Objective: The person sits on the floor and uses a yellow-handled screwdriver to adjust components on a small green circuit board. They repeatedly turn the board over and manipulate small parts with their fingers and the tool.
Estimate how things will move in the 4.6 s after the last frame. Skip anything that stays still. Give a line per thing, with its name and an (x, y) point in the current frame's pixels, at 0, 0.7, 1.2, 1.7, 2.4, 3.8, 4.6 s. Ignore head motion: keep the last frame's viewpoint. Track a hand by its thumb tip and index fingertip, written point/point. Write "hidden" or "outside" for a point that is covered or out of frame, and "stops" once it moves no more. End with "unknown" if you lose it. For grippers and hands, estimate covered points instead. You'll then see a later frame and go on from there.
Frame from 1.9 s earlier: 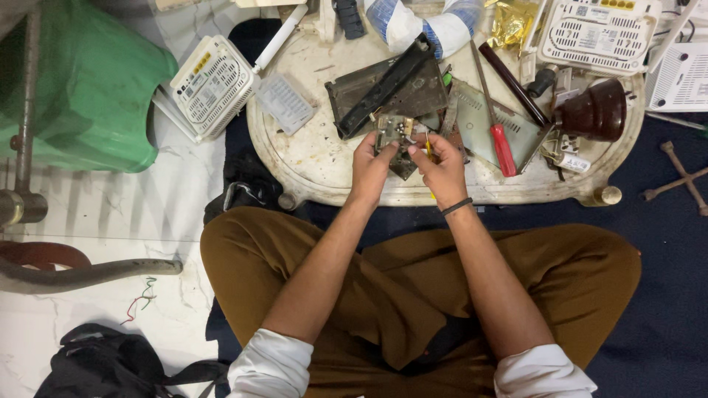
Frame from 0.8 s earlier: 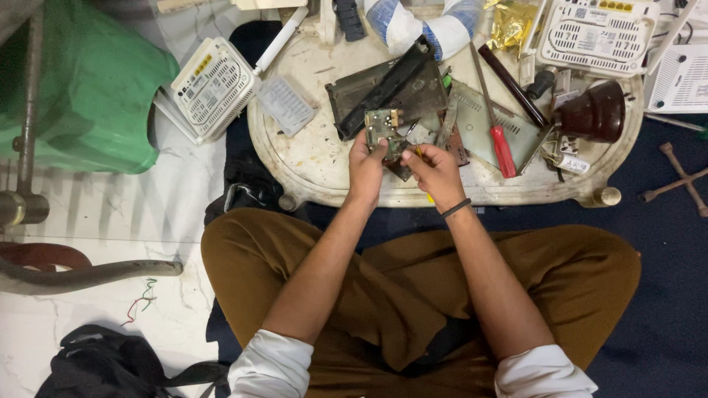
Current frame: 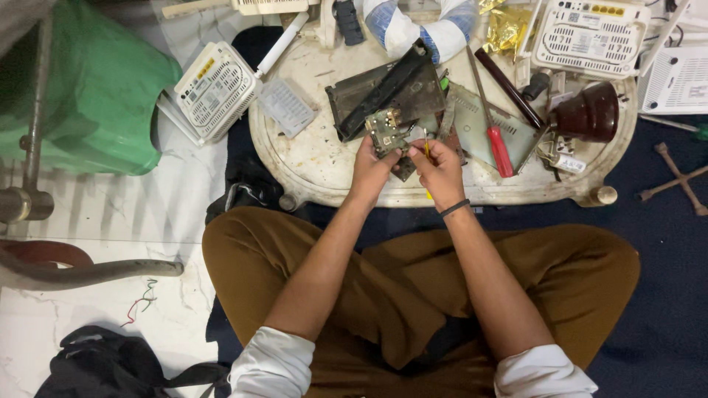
small green circuit board: (386, 132) (384, 130) (380, 130) (374, 125) stops
yellow-handled screwdriver: (427, 155) (429, 159) (429, 158) (416, 148) (409, 141) (408, 136) (408, 133)
left hand: (399, 150)/(391, 134) (397, 151)/(389, 134) (390, 146)/(386, 136) (392, 136)/(386, 127) stops
right hand: (412, 151)/(412, 147) (412, 153)/(411, 151) (420, 148)/(414, 143) (410, 149)/(411, 129) (410, 152)/(409, 132) stops

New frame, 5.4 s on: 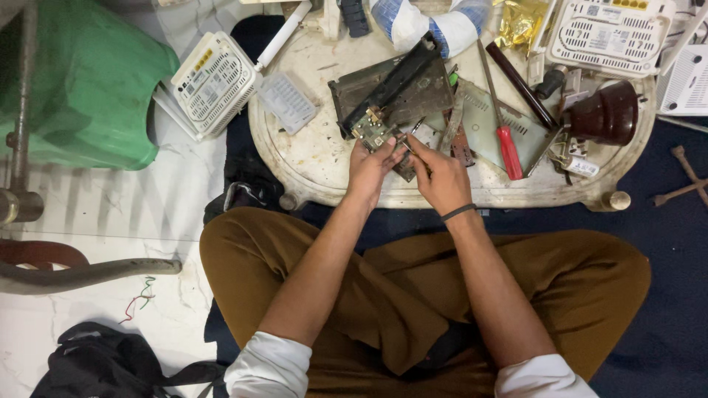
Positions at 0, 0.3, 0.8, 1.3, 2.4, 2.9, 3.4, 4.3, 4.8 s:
small green circuit board: (372, 130) (376, 129) (405, 136) (403, 137) (405, 141) (406, 141) (407, 142) (397, 138) (396, 139)
yellow-handled screwdriver: (412, 137) (419, 150) (437, 151) (440, 154) (447, 155) (447, 152) (451, 152) (442, 158) (433, 152)
left hand: (391, 139)/(384, 132) (387, 139)/(384, 126) (402, 144)/(407, 141) (408, 146)/(406, 136) (414, 146)/(410, 140) (415, 147)/(411, 140) (418, 148)/(411, 139) (403, 139)/(402, 135) (403, 141)/(396, 139)
right hand: (414, 158)/(412, 133) (414, 153)/(415, 133) (423, 145)/(420, 144) (422, 147)/(420, 159) (425, 148)/(426, 146) (432, 142)/(429, 142) (434, 141)/(432, 141) (438, 139)/(429, 127) (420, 147)/(418, 142)

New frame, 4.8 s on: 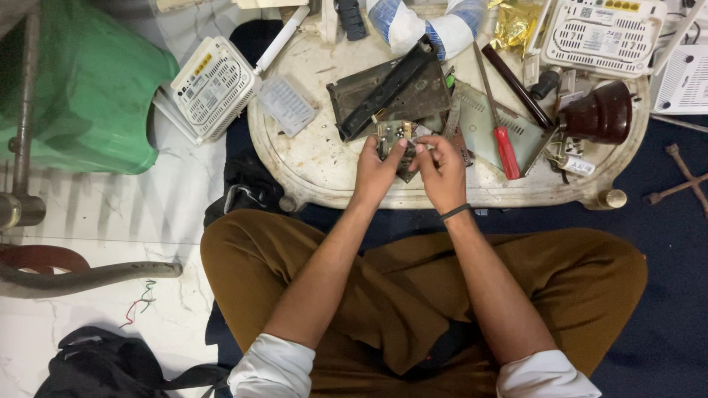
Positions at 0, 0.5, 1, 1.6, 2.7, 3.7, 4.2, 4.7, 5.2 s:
small green circuit board: (395, 139) (394, 139) (395, 139) (390, 140) (396, 143) (390, 143) (388, 141) (397, 155) (397, 155)
yellow-handled screwdriver: (431, 153) (428, 153) (428, 151) (413, 145) (418, 148) (418, 144) (418, 142) (427, 143) (431, 149)
right hand: (419, 147)/(417, 142) (417, 147)/(413, 146) (416, 148)/(413, 147) (412, 152)/(408, 147) (417, 152)/(415, 143) (410, 159)/(404, 157) (418, 151)/(413, 151) (425, 147)/(421, 140) (423, 147)/(419, 137)

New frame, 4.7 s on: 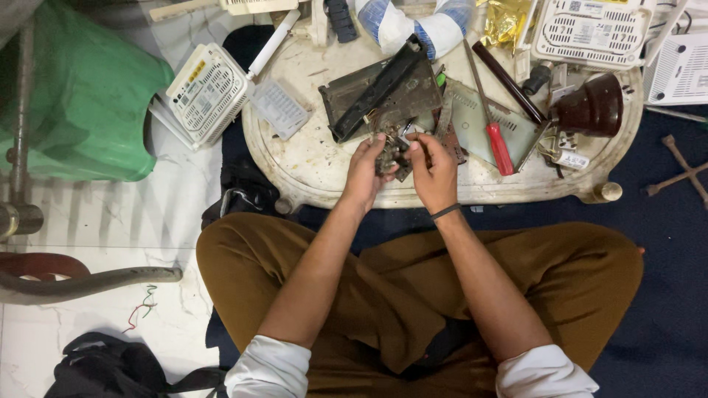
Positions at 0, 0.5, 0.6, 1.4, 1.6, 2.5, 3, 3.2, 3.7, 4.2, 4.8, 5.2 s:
small green circuit board: (387, 153) (387, 152) (387, 152) (392, 155) (392, 155) (408, 151) (419, 157) (419, 157) (406, 160) (392, 147) (366, 161) (362, 169)
yellow-handled screwdriver: (416, 139) (420, 146) (420, 145) (423, 147) (425, 149) (420, 177) (423, 186) (425, 186) (423, 178) (426, 165) (413, 158) (416, 155)
dusty brown circuit board: (404, 170) (404, 170) (404, 170) (404, 170) (404, 170) (404, 170) (404, 170) (404, 170) (404, 170) (404, 170) (398, 161) (400, 155)
left hand: (380, 134)/(388, 139) (382, 137)/(391, 132) (381, 136)/(393, 147) (383, 146)/(394, 129) (384, 147)/(388, 123) (400, 156)/(400, 132) (394, 149)/(401, 140) (396, 151)/(404, 144) (395, 144)/(396, 132) (383, 136)/(379, 119) (360, 141)/(353, 131) (356, 144)/(348, 139)
right hand: (414, 143)/(410, 137) (412, 144)/(408, 134) (410, 145)/(409, 134) (412, 146)/(412, 130) (419, 143)/(413, 133) (417, 146)/(415, 132) (451, 137)/(421, 133) (451, 135)/(424, 133) (431, 141)/(406, 137) (418, 145)/(415, 136) (396, 174)/(409, 146) (398, 171)/(413, 144)

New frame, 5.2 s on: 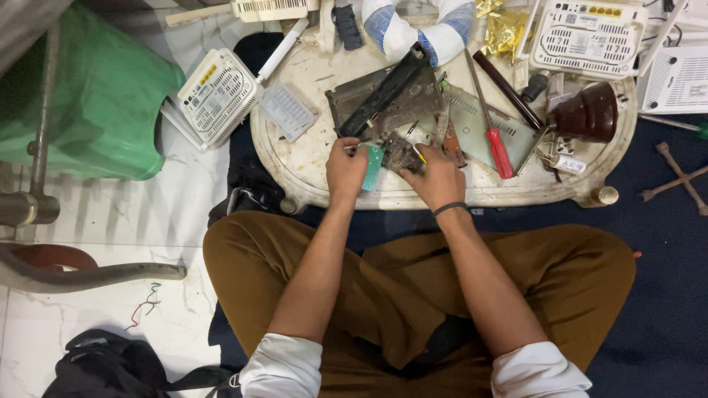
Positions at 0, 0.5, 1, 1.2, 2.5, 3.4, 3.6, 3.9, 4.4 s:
small green circuit board: (370, 167) (376, 176) (383, 173) (383, 173) (383, 173) hidden hidden hidden hidden
yellow-handled screwdriver: (420, 156) (454, 147) (437, 153) (439, 152) (423, 158) (415, 152) stops
dusty brown circuit board: (405, 157) (419, 129) (398, 137) (397, 135) (392, 144) (399, 149) stops
left hand: (363, 145)/(355, 141) (371, 150)/(367, 149) (378, 158)/(376, 147) (373, 147)/(375, 142) (386, 152)/(388, 136) stops
right hand: (403, 172)/(417, 146) (428, 143)/(437, 134) (410, 154)/(421, 141) (410, 154)/(424, 139) (410, 151)/(412, 134) (416, 154)/(413, 148) stops

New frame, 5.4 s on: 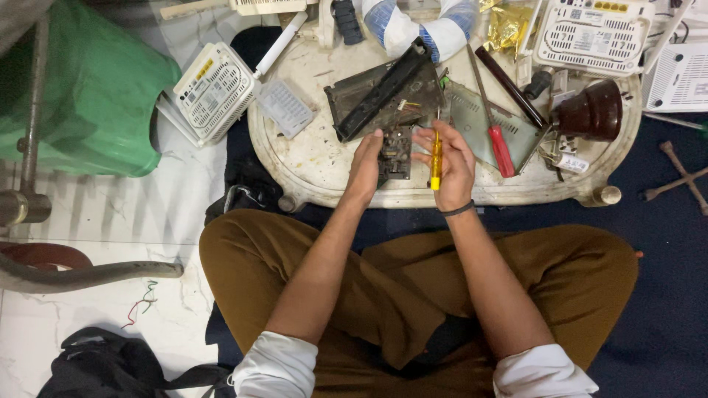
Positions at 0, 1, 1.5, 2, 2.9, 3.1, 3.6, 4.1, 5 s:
yellow-handled screwdriver: (436, 155) (436, 163) (425, 168) (428, 165) (438, 158) stops
left hand: (377, 132)/(392, 138) (395, 143)/(399, 138) (400, 146)/(399, 141) (400, 149)/(393, 149) (398, 147)/(399, 139) (397, 148)/(401, 140) (398, 149)/(400, 139) (401, 152)/(401, 139) (403, 153)/(402, 146)
right hand: (446, 143)/(435, 123) (413, 151)/(417, 145) (411, 151)/(417, 145) (410, 150)/(415, 148) (413, 146)/(417, 145) (414, 146)/(417, 146) (414, 148)/(418, 146) (412, 149)/(418, 144) (410, 152)/(413, 145)

